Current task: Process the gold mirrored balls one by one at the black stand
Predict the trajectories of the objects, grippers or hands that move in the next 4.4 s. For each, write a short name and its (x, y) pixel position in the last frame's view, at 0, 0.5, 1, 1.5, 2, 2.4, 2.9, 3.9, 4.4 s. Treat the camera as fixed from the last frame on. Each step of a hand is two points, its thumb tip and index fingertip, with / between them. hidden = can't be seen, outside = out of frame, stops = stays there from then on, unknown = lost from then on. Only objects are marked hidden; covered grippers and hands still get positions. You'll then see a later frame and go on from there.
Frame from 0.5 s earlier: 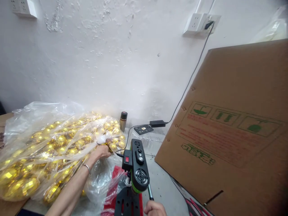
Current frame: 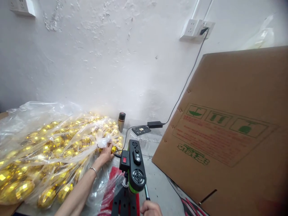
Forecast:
gold mirrored ball: (113, 149) (106, 161) (118, 198) (123, 207) (124, 203) (124, 205) stops
black-handled drill press lever: hidden (150, 210) (155, 215) outside outside outside outside outside (157, 210)
left hand: (114, 155)/(115, 150) (106, 156)/(109, 162) (122, 201)/(118, 187) outside/(124, 196) (127, 211)/(125, 194) (127, 214)/(126, 197) (126, 214)/(125, 197) (127, 212)/(125, 198) outside/(125, 198)

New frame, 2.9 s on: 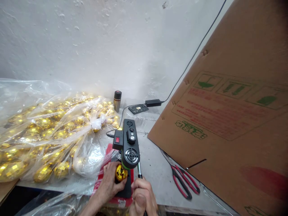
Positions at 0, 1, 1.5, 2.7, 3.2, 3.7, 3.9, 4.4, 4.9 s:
gold mirrored ball: hidden hidden hidden (101, 138) (111, 170) (119, 169) (120, 170) (121, 173) (123, 173)
black-handled drill press lever: (141, 187) (138, 187) (149, 184) hidden (148, 188) (147, 191) (148, 192) (145, 190) (144, 188)
left hand: (123, 179)/(122, 167) (124, 177)/(122, 168) (121, 182)/(122, 167) (104, 137)/(102, 137) (114, 172)/(112, 161) (120, 176)/(123, 159) (120, 177)/(124, 162) (123, 180)/(123, 166) (123, 182)/(124, 168)
right hand: (142, 192)/(129, 199) (138, 193)/(128, 197) (145, 175)/(135, 187) unknown

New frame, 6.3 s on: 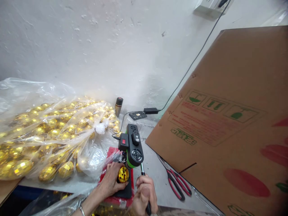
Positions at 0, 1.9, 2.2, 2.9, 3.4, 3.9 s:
gold mirrored ball: hidden (99, 135) (107, 156) (119, 172) (121, 173) (121, 175)
black-handled drill press lever: (145, 185) (147, 178) (153, 180) (151, 184) (150, 186) (146, 185)
left hand: (123, 183)/(125, 168) (100, 139)/(100, 133) (108, 152)/(109, 155) (121, 180)/(119, 164) (123, 180)/(123, 167) (122, 182)/(123, 170)
right hand: (143, 187)/(135, 195) (147, 175)/(138, 188) (151, 169)/(144, 183) (148, 174)/(141, 186) (146, 177)/(140, 188) (145, 187)/(136, 193)

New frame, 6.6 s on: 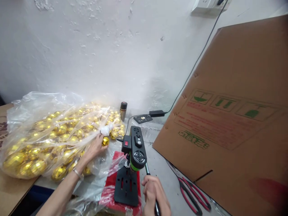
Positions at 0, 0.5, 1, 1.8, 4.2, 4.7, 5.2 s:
gold mirrored ball: (105, 142) (119, 174) (124, 178) (128, 181) (126, 188) hidden hidden
black-handled drill press lever: (151, 185) (155, 187) (155, 190) (150, 193) (154, 187) (149, 185) (151, 186)
left hand: (105, 145)/(105, 139) (122, 172)/(120, 168) (127, 185)/(124, 170) (128, 189)/(129, 174) (124, 198)/(127, 179) (97, 154)/(102, 149) (101, 149)/(100, 144)
right hand: (150, 181)/(141, 194) (151, 175)/(145, 189) (151, 178)/(143, 190) (147, 189)/(140, 198) (151, 176)/(143, 192) (148, 181)/(140, 193) unknown

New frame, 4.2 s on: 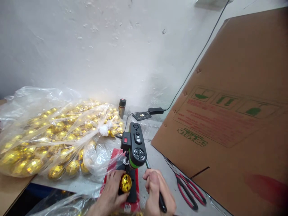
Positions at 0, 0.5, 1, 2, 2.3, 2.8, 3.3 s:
gold mirrored ball: hidden hidden (99, 143) (124, 176) (126, 177) stops
black-handled drill press lever: (154, 185) (149, 182) (151, 184) (154, 188) (154, 189) (148, 187) (148, 186)
left hand: (123, 193)/(126, 175) (96, 151)/(101, 146) (100, 145)/(99, 140) (125, 182)/(125, 168) (128, 183)/(127, 168) (128, 185)/(128, 172) (128, 186)/(128, 171)

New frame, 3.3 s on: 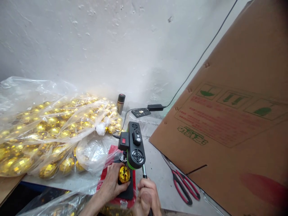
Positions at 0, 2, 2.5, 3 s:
gold mirrored ball: hidden hidden (108, 137) (99, 155)
left hand: (125, 183)/(125, 168) (114, 131)/(114, 125) (111, 138)/(111, 133) (98, 145)/(104, 155)

